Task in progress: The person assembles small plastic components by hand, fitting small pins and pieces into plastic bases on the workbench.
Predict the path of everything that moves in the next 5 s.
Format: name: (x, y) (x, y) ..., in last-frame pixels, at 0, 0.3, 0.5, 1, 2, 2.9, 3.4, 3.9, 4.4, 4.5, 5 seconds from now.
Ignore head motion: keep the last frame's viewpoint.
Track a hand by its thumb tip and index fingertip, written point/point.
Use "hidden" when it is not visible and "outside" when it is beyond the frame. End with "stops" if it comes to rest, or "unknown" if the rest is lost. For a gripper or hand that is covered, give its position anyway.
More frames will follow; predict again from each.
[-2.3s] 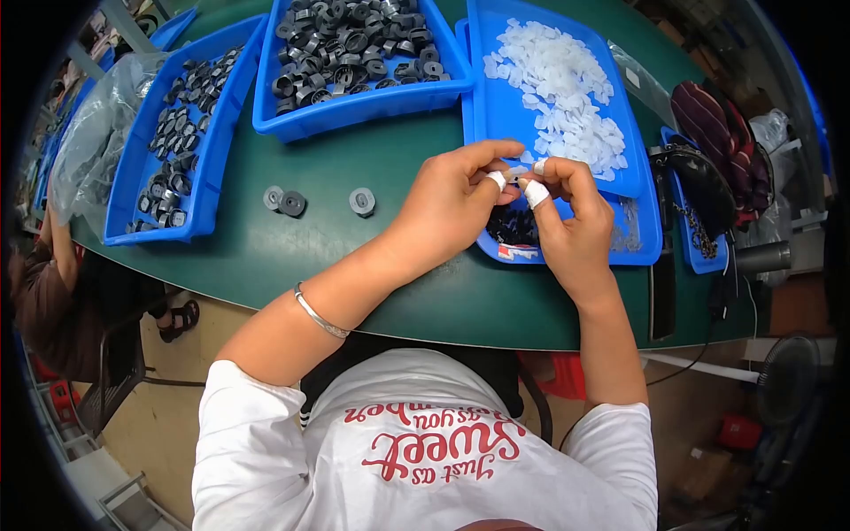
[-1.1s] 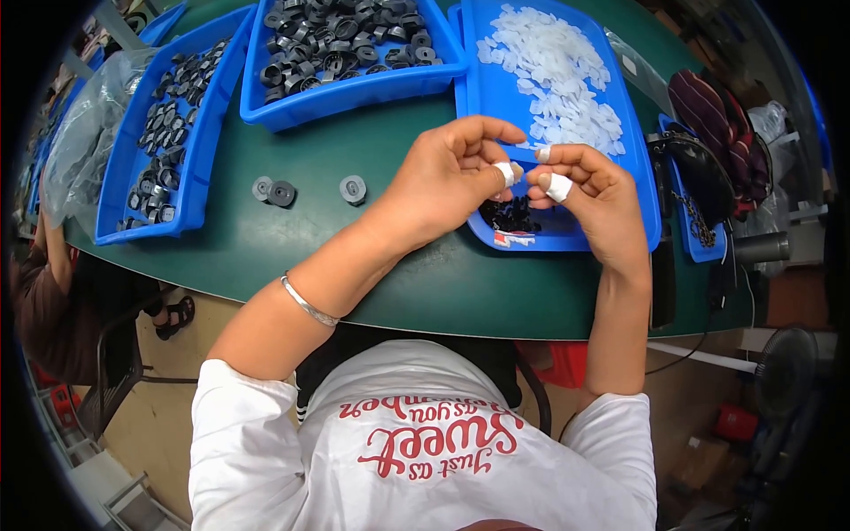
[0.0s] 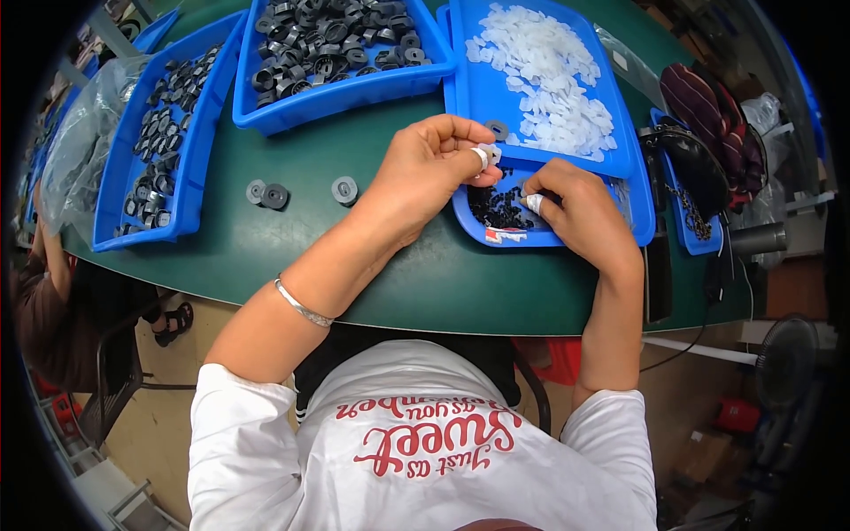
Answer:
translucent white plastic insert: (493, 154) (497, 155) (492, 155) (506, 152) (504, 161) (499, 154) (504, 160) (505, 165) (502, 161) (502, 161) (551, 133)
left hand: (488, 154)/(492, 140) (493, 154)/(497, 142) (488, 156)/(494, 143) (497, 157)/(506, 145) (495, 161)/(500, 141) (487, 151)/(492, 142) (493, 157)/(496, 141) (494, 165)/(500, 151) (488, 159)/(496, 148) (487, 159)/(498, 150) (469, 118)/(471, 96)
right hand: (543, 201)/(539, 192) (540, 204)/(535, 195) (533, 202)/(532, 196) (545, 205)/(542, 193) (520, 173)/(528, 154) (523, 157)/(520, 155) (520, 166)/(516, 168) (513, 163)/(512, 162) (518, 165)/(512, 161) (517, 165)/(512, 161) (553, 136)/(550, 127)

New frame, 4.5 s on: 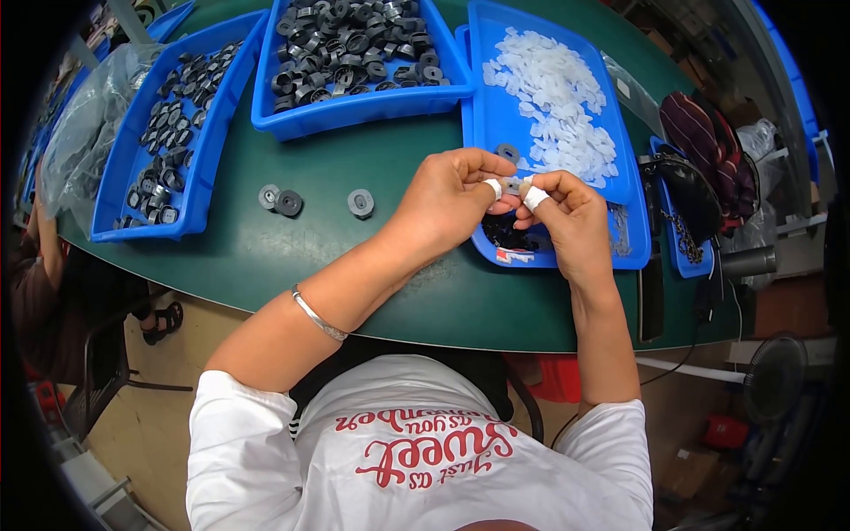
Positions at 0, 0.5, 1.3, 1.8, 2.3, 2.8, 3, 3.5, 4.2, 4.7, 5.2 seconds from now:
grey round plastic base: (507, 153) (507, 153) (520, 137) (502, 180) (511, 182) (509, 183) (509, 183) (498, 185) (508, 192) (513, 192) (521, 180)
translucent white plastic insert: (513, 185) (561, 161) (549, 163) (526, 176) (516, 184) hidden hidden hidden hidden hidden hidden
left hand: (500, 182)/(509, 174) (487, 142)/(489, 121) (519, 131)/(531, 130) (492, 158)/(503, 161) (498, 175)/(511, 164) (508, 184)/(514, 172) (510, 187)/(513, 174) (495, 190)/(503, 175) (500, 188)/(511, 178) (510, 184)/(510, 187) (508, 202)/(524, 153)
right hand: (527, 190)/(522, 186) (563, 163)/(560, 155) (558, 169)/(553, 154) (543, 183)/(537, 170) (529, 187)/(536, 176) (527, 188)/(525, 174) (526, 190)/(524, 176) (517, 196)/(514, 179) (517, 197)/(517, 194) (521, 195)/(517, 190) (543, 179)/(540, 155)

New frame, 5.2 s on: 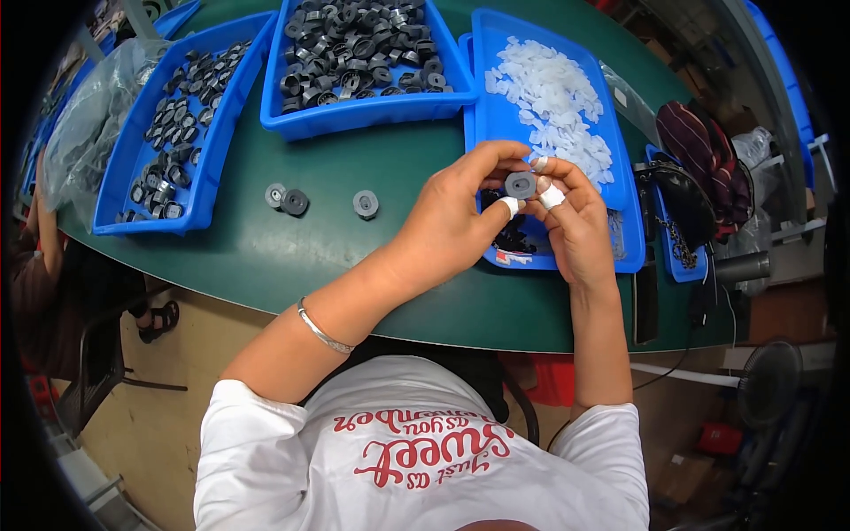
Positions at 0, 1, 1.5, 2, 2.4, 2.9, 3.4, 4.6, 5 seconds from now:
grey round plastic base: (521, 185) (359, 173) (347, 172) stops
dark grey round plastic base: hidden hidden hidden hidden (387, 41) (502, 146) (527, 165) hidden hidden
left hand: (508, 205)/(525, 158) (357, 174)/(365, 149) (403, 74)/(421, 60) (405, 63)/(401, 59) (381, 28)/(391, 32) (499, 141)/(503, 129) (519, 179)/(525, 150) (516, 118)/(530, 104) (532, 142)/(531, 129)
right hand: (542, 184)/(539, 161) (533, 188)/(534, 172) (549, 182)/(545, 172) (512, 237)/(507, 220) (513, 221)/(514, 217) (526, 210)/(521, 203) (555, 189)/(553, 178) (512, 252)/(505, 240) (518, 242)/(510, 227)

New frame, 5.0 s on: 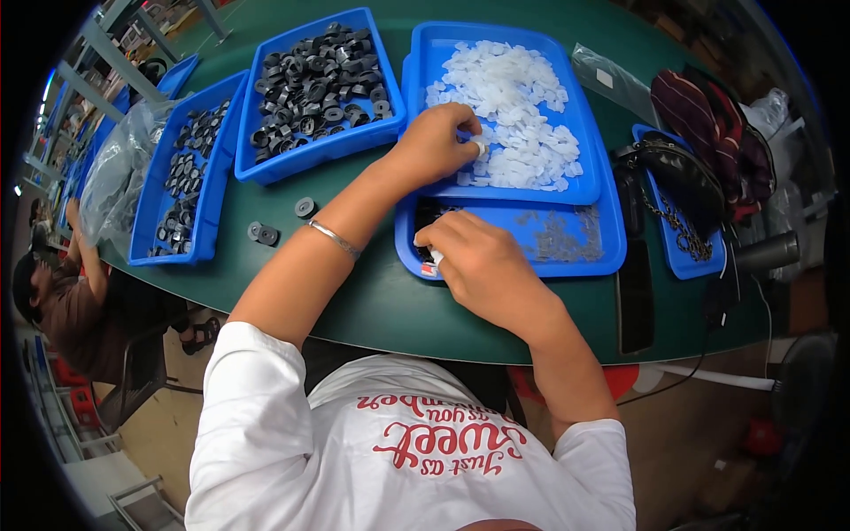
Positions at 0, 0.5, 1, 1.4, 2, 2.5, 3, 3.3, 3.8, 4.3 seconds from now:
translucent white plastic insert: hidden (436, 182) (436, 181) (423, 179) (430, 177) (434, 179) (439, 200) (438, 197) (425, 184) (431, 188)
left hand: (477, 148)/(475, 135) (430, 181)/(443, 183) (416, 184)/(434, 180) (414, 182)/(428, 167) (414, 178)/(427, 175) (418, 183)/(428, 178) (436, 199)/(439, 202) (431, 194)/(438, 199) (418, 187)/(425, 183) (421, 189)/(430, 183)
right hand: (449, 253)/(433, 240) (470, 193)/(470, 178) (452, 178)/(451, 161) (440, 180)/(435, 161) (439, 190)/(444, 172) (441, 181)/(447, 167) (442, 203)/(448, 178) (448, 199)/(453, 177) (470, 187)/(466, 177) (487, 218)/(481, 211)

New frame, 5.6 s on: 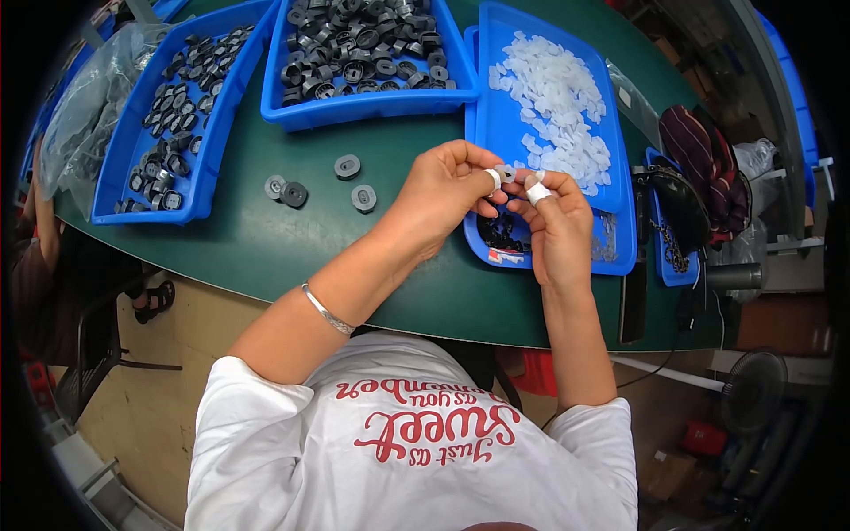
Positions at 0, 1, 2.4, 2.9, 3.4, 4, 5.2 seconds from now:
translucent white plastic insert: (507, 174) (514, 195) (466, 219) (426, 226) stops
translucent white plastic insert: hidden hidden (464, 123) (463, 144) (487, 172) (488, 177) hidden
smartphone: (632, 305) (632, 305) (632, 305) (632, 305) (636, 290) (638, 279) (644, 282)
left hand: (500, 175)/(502, 169) (500, 195)/(512, 169) (468, 130)/(471, 113) (469, 146)/(476, 134) (487, 172)/(499, 163) (490, 176)/(500, 168) unknown
right hand: (533, 181)/(528, 175) (532, 200)/(538, 170) (490, 226)/(487, 212) (535, 189)/(527, 176) (592, 240)/(590, 227) (618, 290)/(656, 280) (623, 294)/(662, 294)

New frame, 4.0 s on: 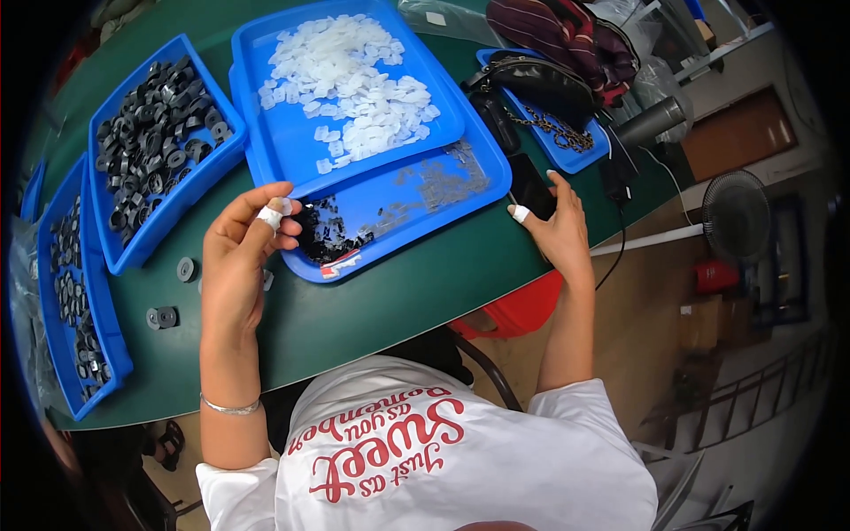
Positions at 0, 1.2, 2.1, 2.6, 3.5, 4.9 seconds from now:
translucent white plastic insert: (280, 206) hidden (276, 190) (289, 190) (281, 198) (303, 208)
smartphone: (530, 189) (539, 187) (542, 206) stops
right hand: (516, 210)/(556, 176) (526, 210)/(571, 186) (353, 197)/(341, 185) (333, 226)/(325, 224) (329, 227)/(318, 222) (332, 200)/(313, 174)

